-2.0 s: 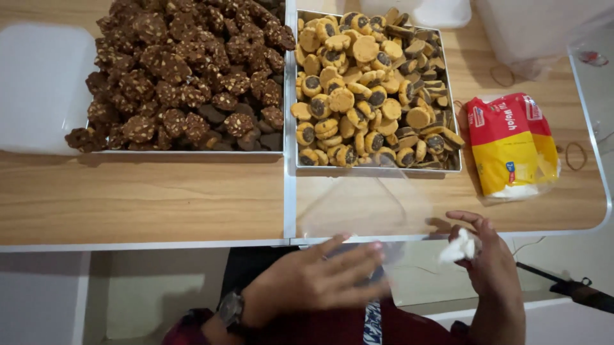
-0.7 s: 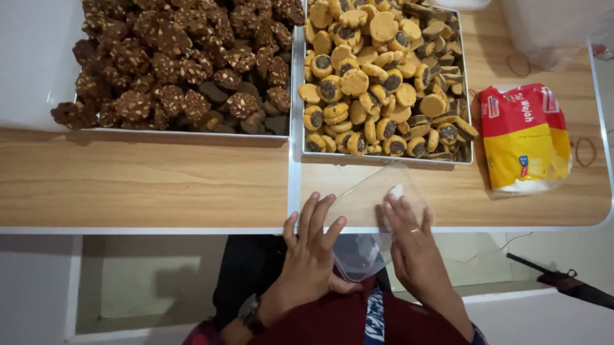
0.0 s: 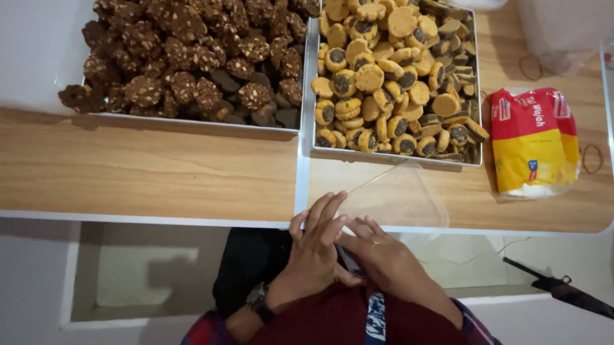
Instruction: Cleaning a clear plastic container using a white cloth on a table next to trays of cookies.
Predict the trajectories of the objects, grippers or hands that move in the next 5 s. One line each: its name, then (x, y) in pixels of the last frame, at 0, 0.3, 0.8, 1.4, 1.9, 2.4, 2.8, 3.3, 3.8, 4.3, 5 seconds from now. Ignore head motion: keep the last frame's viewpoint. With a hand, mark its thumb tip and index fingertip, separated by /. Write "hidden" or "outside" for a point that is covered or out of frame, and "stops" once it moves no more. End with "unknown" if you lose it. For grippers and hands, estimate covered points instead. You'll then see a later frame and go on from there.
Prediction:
crumpled white tissue cloth: (370, 213) (356, 221) (359, 224) (381, 229) (372, 242) (370, 252) (376, 255) (393, 247) (404, 237) (396, 242) (390, 237)
left hand: (374, 281)/(345, 223) (371, 284)/(344, 224) (340, 237)/(344, 231) (373, 281)/(344, 229) (368, 283)/(342, 231) (368, 281)/(343, 231) (354, 254)/(343, 234) (373, 287)/(345, 229) (376, 283)/(345, 228) (377, 284)/(344, 228) (379, 285)/(340, 235)
right hand: (361, 264)/(335, 233) (363, 243)/(346, 227) (355, 253)/(343, 230) (383, 251)/(368, 231) (377, 261)/(361, 246) (379, 268)/(361, 258) (382, 276)/(367, 264) (398, 267)/(382, 255) (408, 257)/(392, 250) (390, 279)/(377, 265) (388, 263)/(379, 243)

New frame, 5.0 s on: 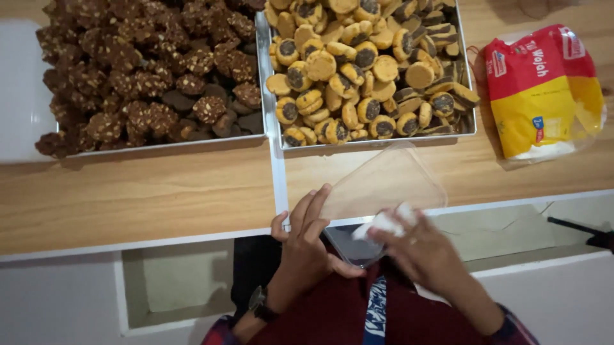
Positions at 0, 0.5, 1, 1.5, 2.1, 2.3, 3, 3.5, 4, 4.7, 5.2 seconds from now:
clear plastic container: (378, 204) (380, 204) (382, 205) (384, 205) (385, 204) (386, 205) (387, 205) (385, 205) (385, 206) (380, 208) (401, 234)
crumpled white tissue cloth: (386, 223) (378, 203) (363, 193) (426, 161) (421, 158) (372, 186) (348, 217) (454, 199) (445, 198) (392, 232) (475, 197)
left hand: (368, 279)/(327, 231) (369, 277)/(324, 227) (367, 276)/(331, 223) (367, 280)/(336, 217) (372, 280)/(341, 202) (370, 280)/(341, 201) (338, 233)/(341, 203) (372, 281)/(338, 201) (370, 283)/(338, 202) (372, 281)/(339, 202) (366, 292)/(347, 205)
right hand: (388, 250)/(373, 232) (383, 233)/(369, 209) (353, 225)/(341, 195) (408, 189)/(421, 157) (397, 183)/(409, 152) (365, 224)/(365, 184) (344, 245)/(330, 213) (463, 218)/(448, 190) (450, 224)/(434, 198) (392, 247)/(381, 241) (454, 218)/(483, 182)

